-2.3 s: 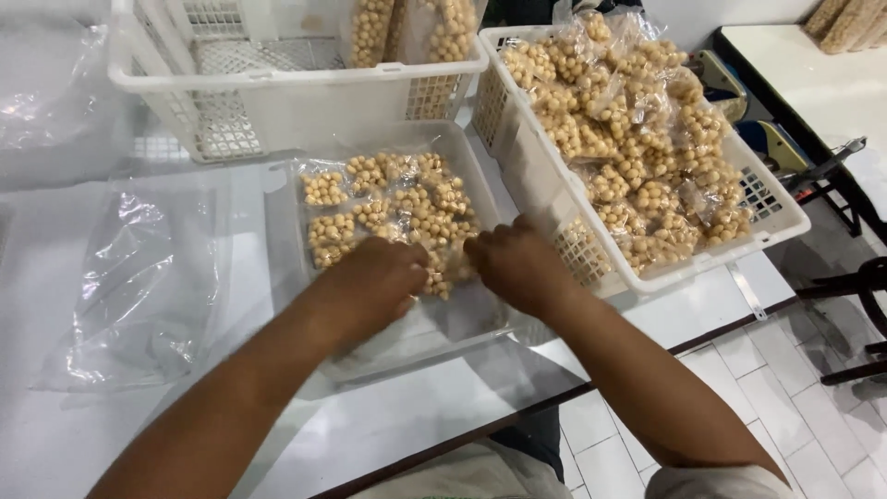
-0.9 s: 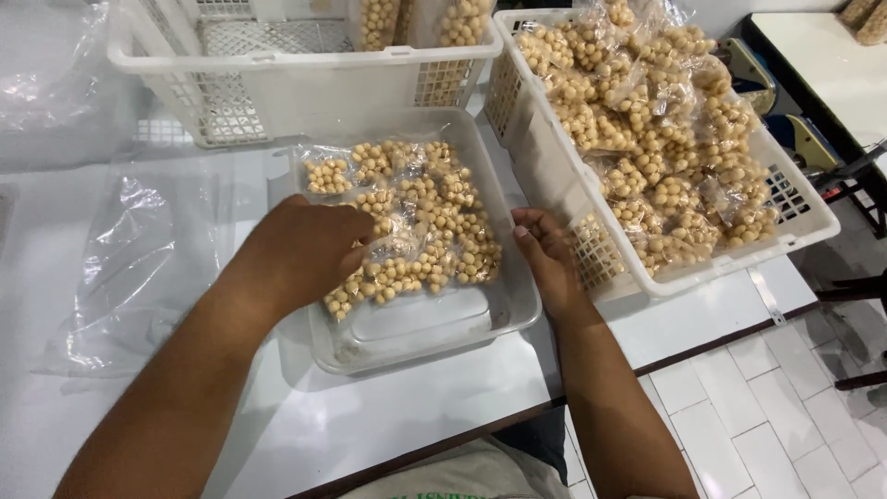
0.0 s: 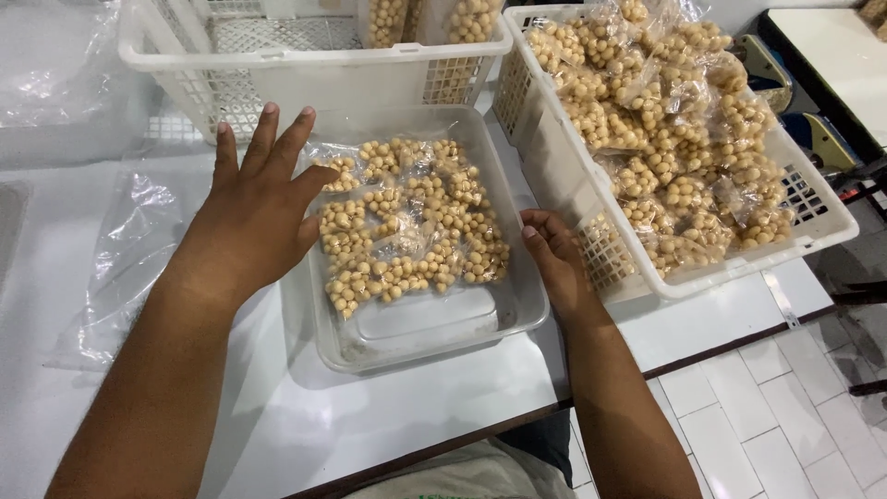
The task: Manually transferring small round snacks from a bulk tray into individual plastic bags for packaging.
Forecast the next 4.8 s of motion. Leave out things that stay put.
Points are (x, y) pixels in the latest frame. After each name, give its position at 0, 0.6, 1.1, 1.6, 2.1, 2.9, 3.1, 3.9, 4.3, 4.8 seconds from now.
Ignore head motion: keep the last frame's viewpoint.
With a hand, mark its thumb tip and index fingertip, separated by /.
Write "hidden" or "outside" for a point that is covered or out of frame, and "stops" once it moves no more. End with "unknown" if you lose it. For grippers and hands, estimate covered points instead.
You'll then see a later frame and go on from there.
small packet of round snacks: hidden hidden hidden hidden (688, 189) (366, 325) (361, 329) stops
small packet of round snacks: hidden hidden hidden hidden (707, 182) (385, 283) (401, 315) (407, 324) stops
left hand: (314, 220)/(329, 179) (375, 285)/(393, 238) (377, 286)/(390, 234) (377, 284)/(391, 233) (365, 251)/(375, 201) (331, 232)/(342, 184) (304, 211)/(312, 164) (330, 299)/(333, 294) (315, 265)/(321, 268) (354, 256)/(348, 245)
right hand: (527, 230)/(518, 218) (672, 195)/(667, 171) (716, 242)/(715, 228) (685, 246)/(674, 243) (710, 201)/(720, 189) (402, 292)/(394, 266) (409, 318)/(415, 295) (453, 292)/(458, 287) (455, 288)/(460, 285) (489, 307)/(485, 299)

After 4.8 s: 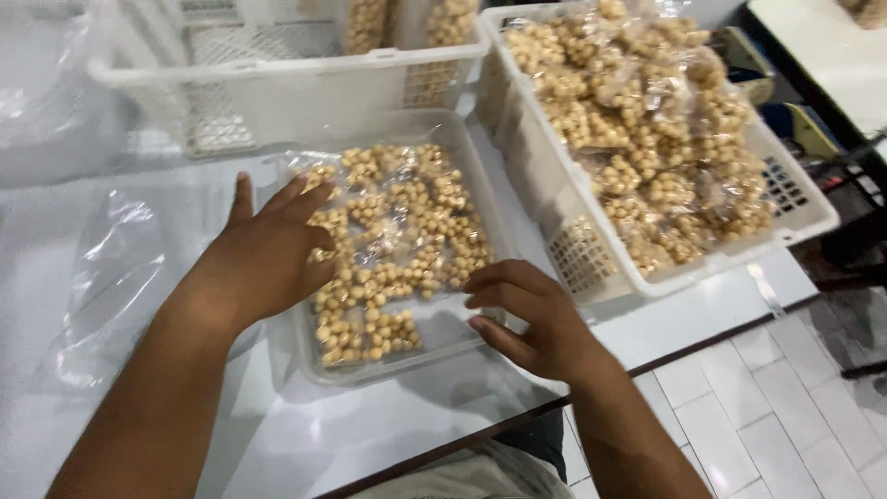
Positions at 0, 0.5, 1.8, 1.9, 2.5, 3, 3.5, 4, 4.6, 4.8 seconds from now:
long clear plastic bag: (118, 284) (118, 284) (118, 284) (118, 284) (118, 284) (136, 297) (149, 348) (162, 361) (393, 300) (433, 287)
left hand: (333, 266)/(328, 255) (321, 268)/(332, 232) (345, 280)/(359, 241) (357, 284)/(369, 248) (364, 334)/(362, 274) (163, 403)/(141, 370) outside outside (211, 270)/(225, 210) (304, 307)/(298, 240)
right hand: (469, 313)/(465, 305) (632, 259)/(622, 186) (472, 293)/(476, 281) (477, 288)/(478, 267) (451, 357)/(460, 319) (472, 341)/(476, 329) (470, 336)/(472, 327) (427, 356)/(384, 318) (440, 392)/(353, 269) (489, 352)/(380, 261)

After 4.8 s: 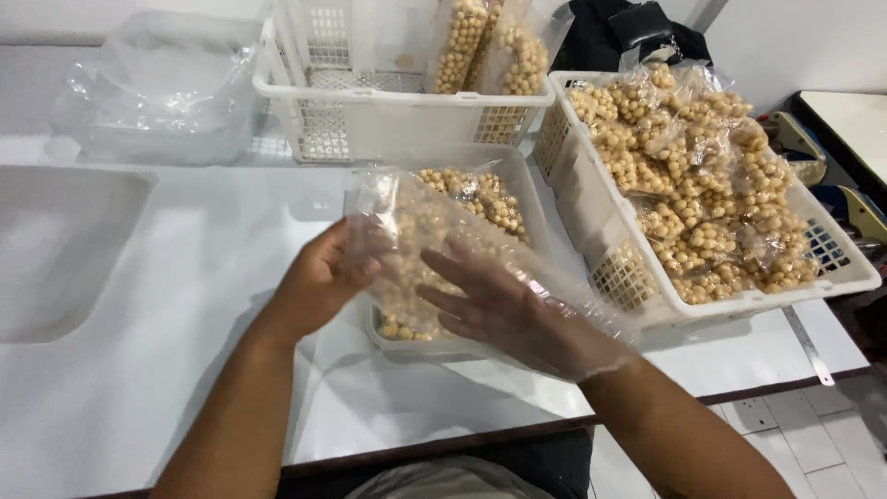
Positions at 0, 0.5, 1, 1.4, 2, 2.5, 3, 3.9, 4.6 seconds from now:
long clear plastic bag: (485, 277) (499, 299) (490, 318) (468, 294) (453, 269) (467, 278) (462, 262) (460, 253) (377, 172)
left hand: (381, 271)/(382, 221) (395, 309)/(406, 226) (401, 340)/(399, 248) (352, 271)/(385, 233) (343, 259)/(358, 220) (361, 259)/(365, 221) (330, 248)/(349, 208) (325, 240)/(354, 211) (247, 208)/(287, 196)
right hand: (538, 298)/(452, 235) (449, 318)/(423, 270) (400, 350)/(368, 301) (394, 322)/(347, 273) (432, 292)/(348, 256) (401, 325)/(399, 310) (388, 290)/(347, 265) (405, 279)/(335, 260) (499, 175)/(485, 156)

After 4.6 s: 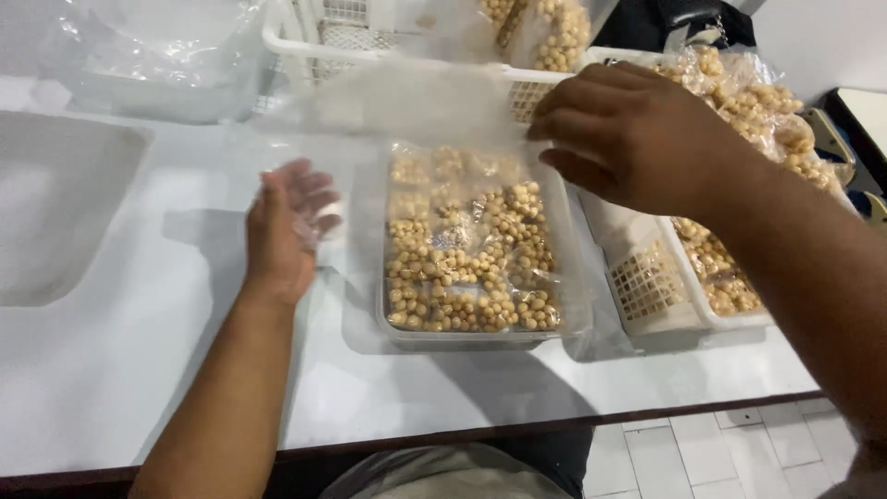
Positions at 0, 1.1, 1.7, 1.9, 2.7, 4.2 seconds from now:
long clear plastic bag: (402, 146) (408, 147) (486, 229) (487, 241) (498, 214) (353, 111)
small packet of round snacks: (538, 309) (592, 161) (402, 246) (358, 242) (361, 222) (301, 203)
small packet of round snacks: (532, 262) (532, 262) hidden hidden hidden (540, 246)
left hand: (262, 177)/(304, 165) (274, 181)/(319, 164) (338, 199)/(376, 190) (342, 197)/(375, 200) (354, 219)/(393, 205) (237, 182)/(305, 162)
right hand: (546, 162)/(533, 140) (655, 144)/(658, 159) (431, 237)/(422, 227) (391, 256)/(369, 223) (390, 257)/(352, 240) (553, 247)/(553, 239)

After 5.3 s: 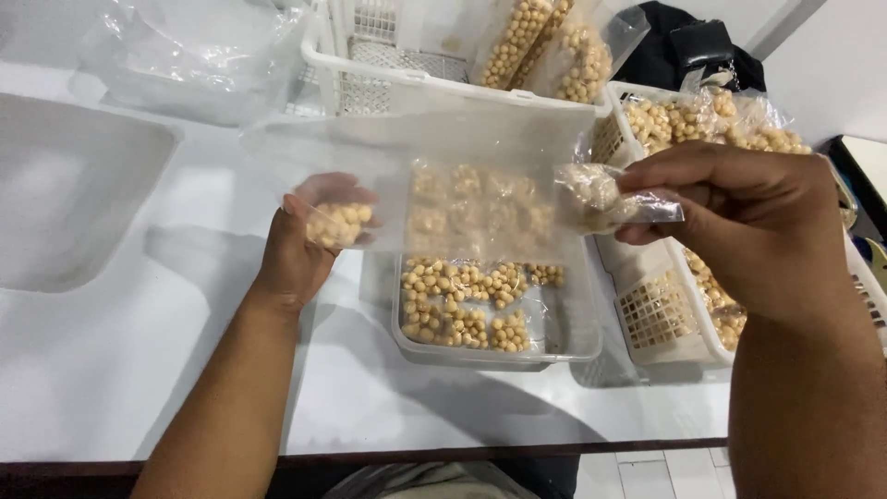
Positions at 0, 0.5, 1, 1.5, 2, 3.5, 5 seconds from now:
long clear plastic bag: (430, 183) (444, 205) (501, 246) (494, 242) (427, 184) (464, 230) (359, 133)
small packet of round snacks: (510, 331) (510, 331) (510, 331) (510, 331) (510, 331) (506, 230) (305, 202)
small packet of round snacks: (338, 223) (348, 230) (359, 225) (352, 229) (329, 211) (355, 223) (275, 166)
small packet of round snacks: (603, 197) (564, 210) (395, 246) (378, 249) (346, 221) (376, 236) hidden
left hand: (288, 199)/(353, 185) (306, 204)/(366, 194) (356, 230)/(401, 219) (356, 223)/(388, 202) (302, 188)/(338, 176) (341, 204)/(373, 190) (240, 171)/(283, 147)
right hand: (657, 197)/(639, 173) (605, 204)/(599, 202) (419, 267)/(385, 225) (397, 257)/(348, 222) (535, 250)/(494, 238) (539, 268)/(522, 228) (485, 295)/(471, 277)

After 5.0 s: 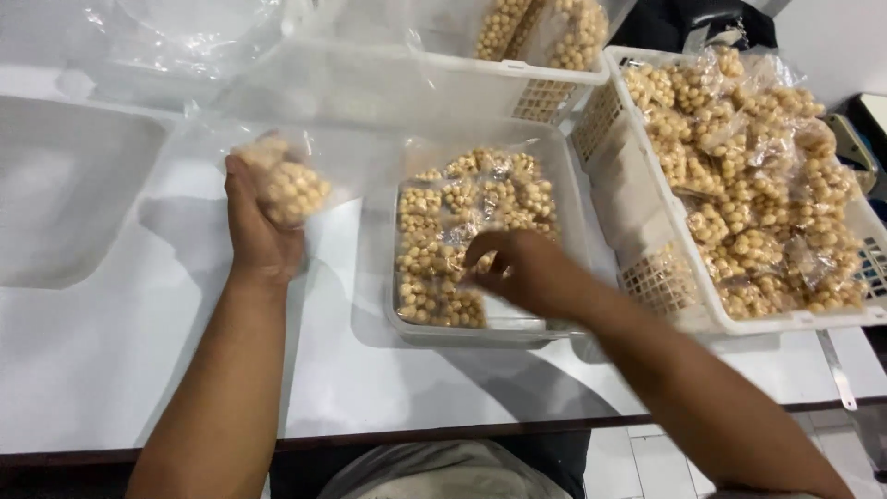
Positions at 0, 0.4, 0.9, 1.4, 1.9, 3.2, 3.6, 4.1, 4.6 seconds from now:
long clear plastic bag: (346, 118) (379, 137) (426, 184) (467, 236) (491, 246) (369, 123) (381, 146) (423, 177) (479, 250)
small packet of round snacks: (417, 301) (417, 301) (417, 301) (417, 301) (417, 301) (417, 303) (471, 277) (557, 182) (420, 212)
small packet of round snacks: (464, 306) (479, 299) (547, 192) (387, 209) hidden hidden hidden hidden hidden
small packet of round snacks: (297, 191) (321, 206) (349, 220) hidden hidden hidden hidden hidden hidden
small packet of round snacks: (263, 155) (290, 168) (322, 181) (360, 176) hidden (276, 151) (285, 156) (312, 169) (353, 208)
left hand: (227, 162)/(271, 136) (258, 168)/(302, 144) (305, 185)/(340, 161) (343, 217)/(362, 212) (371, 227)/(392, 194) (246, 157)/(296, 146) (260, 163)/(311, 147) (293, 194)/(330, 157) (372, 241)/(385, 180)
right hand: (482, 278)/(467, 261) (486, 302)/(473, 284) (570, 216)/(573, 191) (423, 242)/(392, 190) (401, 244)/(340, 198) (437, 306)/(406, 288) (489, 280)/(476, 260) (582, 175)/(581, 177) (467, 223)/(455, 218)

